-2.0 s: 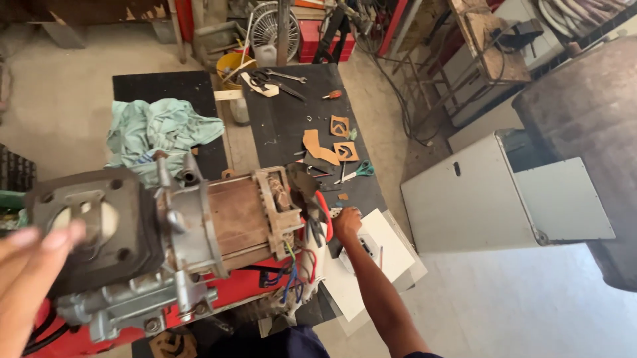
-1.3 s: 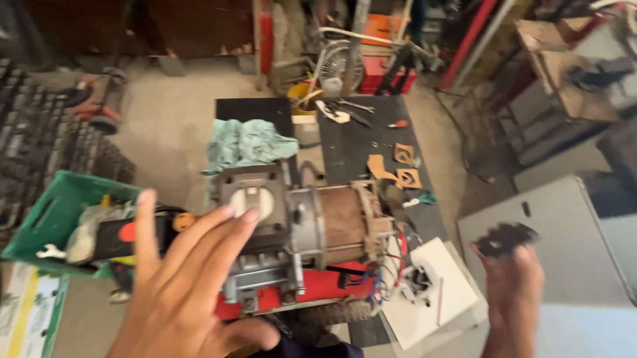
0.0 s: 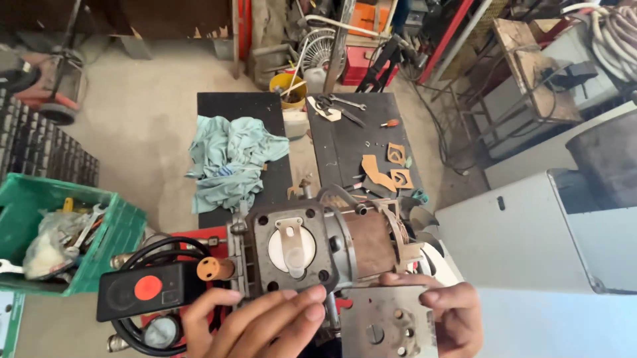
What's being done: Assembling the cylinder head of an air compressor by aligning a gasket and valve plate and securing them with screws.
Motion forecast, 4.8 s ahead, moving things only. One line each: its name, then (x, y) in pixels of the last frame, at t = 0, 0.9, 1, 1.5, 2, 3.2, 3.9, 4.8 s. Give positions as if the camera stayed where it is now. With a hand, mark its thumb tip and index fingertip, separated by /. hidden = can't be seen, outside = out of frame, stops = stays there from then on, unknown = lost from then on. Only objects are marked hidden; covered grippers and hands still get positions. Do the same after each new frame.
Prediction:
square metal valve plate with holes: (388, 323) (338, 335) (335, 345) outside (316, 218) (292, 256) (281, 237) (285, 235)
left hand: (312, 314)/(319, 300) outside/(283, 310) outside/(299, 309) outside/(297, 342) (273, 250)/(289, 221) (267, 315)/(256, 227) (233, 253)/(252, 224) (246, 252)/(266, 235)
right hand: (428, 353)/(430, 301) (377, 346)/(358, 289) (371, 352)/(350, 293) outside/(359, 287) (370, 218)/(347, 242) (331, 297)/(315, 204) (341, 257)/(326, 218) (342, 249)/(314, 228)

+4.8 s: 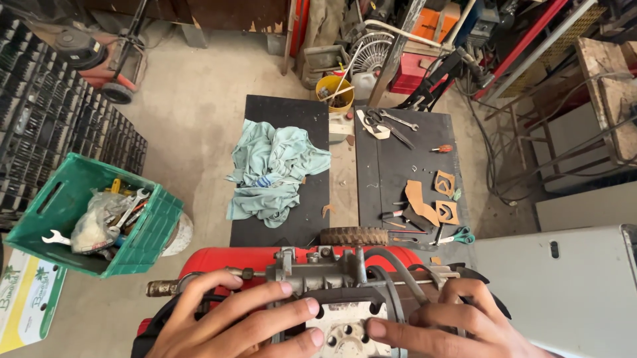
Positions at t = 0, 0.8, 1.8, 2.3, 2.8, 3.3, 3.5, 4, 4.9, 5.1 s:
square metal valve plate with holes: (347, 333) (343, 328) (345, 326) (347, 351) outside outside outside outside (377, 297) (367, 290)
left hand: (301, 342)/(326, 328) (293, 343)/(306, 304) (292, 343)/(312, 307) outside outside outside/(307, 342) outside/(311, 326) outside/(312, 316) (333, 326)/(327, 291) (325, 308)/(321, 297)
right hand: outside/(378, 319) (403, 354)/(376, 322) (407, 344)/(381, 313) outside outside outside/(397, 336) outside/(380, 322) outside/(385, 321) (441, 314)/(379, 267) (433, 286)/(380, 262)

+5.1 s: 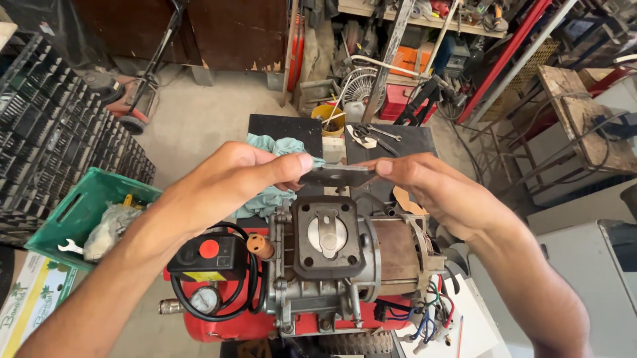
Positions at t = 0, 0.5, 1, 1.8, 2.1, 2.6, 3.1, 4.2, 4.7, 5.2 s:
square metal valve plate with holes: (336, 175) (337, 178) (342, 215) outside outside outside outside outside (457, 253) (412, 243)
brown gasket with large central opening: hidden hidden hidden hidden hidden hidden outside (311, 299) (333, 241) (332, 233)
left hand: (305, 162)/(307, 191) (304, 164)/(302, 201) (308, 226)/(305, 200) outside/(471, 326) outside outside (230, 336)/(222, 339) (285, 292)/(301, 256) (324, 206)/(324, 198) (297, 272)/(321, 244)
right hand: (381, 173)/(349, 175) (384, 169)/(359, 187) (390, 236)/(357, 204) outside/(439, 343) outside/(410, 331) outside/(409, 356) outside outside/(458, 332) (411, 255)/(395, 232) (379, 270)/(358, 244)

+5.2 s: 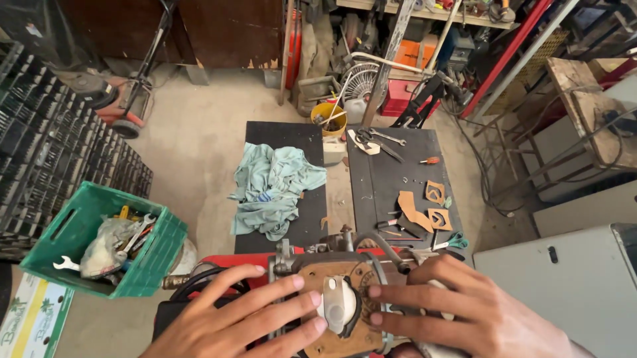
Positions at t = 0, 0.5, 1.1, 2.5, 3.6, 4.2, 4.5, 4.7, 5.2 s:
square metal valve plate with holes: (433, 323) (404, 305) (398, 300) (403, 286) (414, 292) (416, 297) (410, 294) (408, 294) (406, 302)
brown gasket with large central opening: (338, 308) (336, 296) (332, 292) (330, 285) (330, 283) (335, 285) (336, 284) (336, 283) (335, 292)
left hand: (299, 354)/(326, 319) (305, 325)/(322, 290) (308, 330)/(318, 286) (298, 312)/(320, 303) (294, 321)/(303, 326) (293, 312)/(309, 282) (293, 300)/(309, 277) (297, 317)/(313, 293) (297, 336)/(308, 310)
right hand: (394, 350)/(369, 319) (384, 325)/(357, 307) (368, 318)/(360, 285) (391, 310)/(363, 276) (392, 296)/(365, 281) (403, 302)/(398, 316) (398, 298)/(362, 302) (388, 295)/(351, 298) (371, 303)/(384, 314)

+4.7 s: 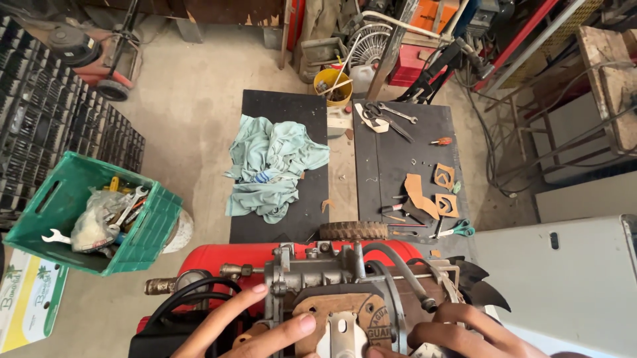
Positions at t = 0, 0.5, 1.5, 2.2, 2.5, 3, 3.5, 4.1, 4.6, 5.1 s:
square metal valve plate with holes: (431, 351) (426, 354) outside outside outside outside outside outside outside outside
brown gasket with large central opening: (343, 329) (341, 333) (341, 344) outside outside outside outside outside outside outside
left hand: outside/(314, 330) outside/(308, 343) (285, 351)/(306, 314) outside/(309, 328) outside/(313, 320) outside/(409, 333) outside outside/(308, 351) outside/(325, 327) outside/(321, 318)
right hand: (406, 348)/(361, 350) (384, 350)/outside outside/(370, 347) outside outside outside outside outside outside outside

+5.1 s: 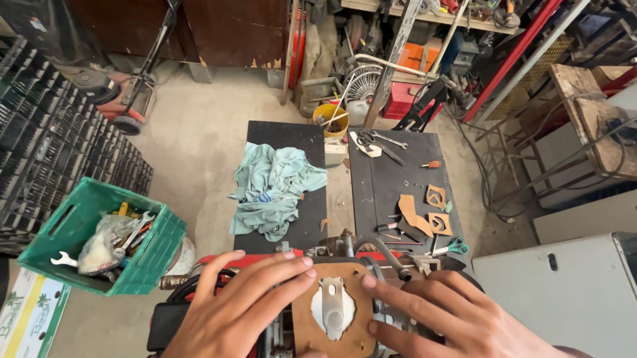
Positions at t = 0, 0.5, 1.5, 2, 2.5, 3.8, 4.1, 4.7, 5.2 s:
left hand: outside/(318, 273) (296, 340)/(314, 310) (295, 334)/(317, 312) (293, 342)/(320, 326) (296, 331)/(319, 328) (296, 330)/(307, 319) (301, 323)/(312, 314) (298, 319)/(305, 305) outside/(309, 309)
right hand: (396, 353)/(376, 326) (405, 350)/(373, 279) (395, 334)/(372, 276) (403, 349)/(374, 279) (398, 335)/(371, 276) (391, 315)/(372, 280) (392, 303)/(371, 280) (393, 347)/(350, 337) outside/(371, 355)

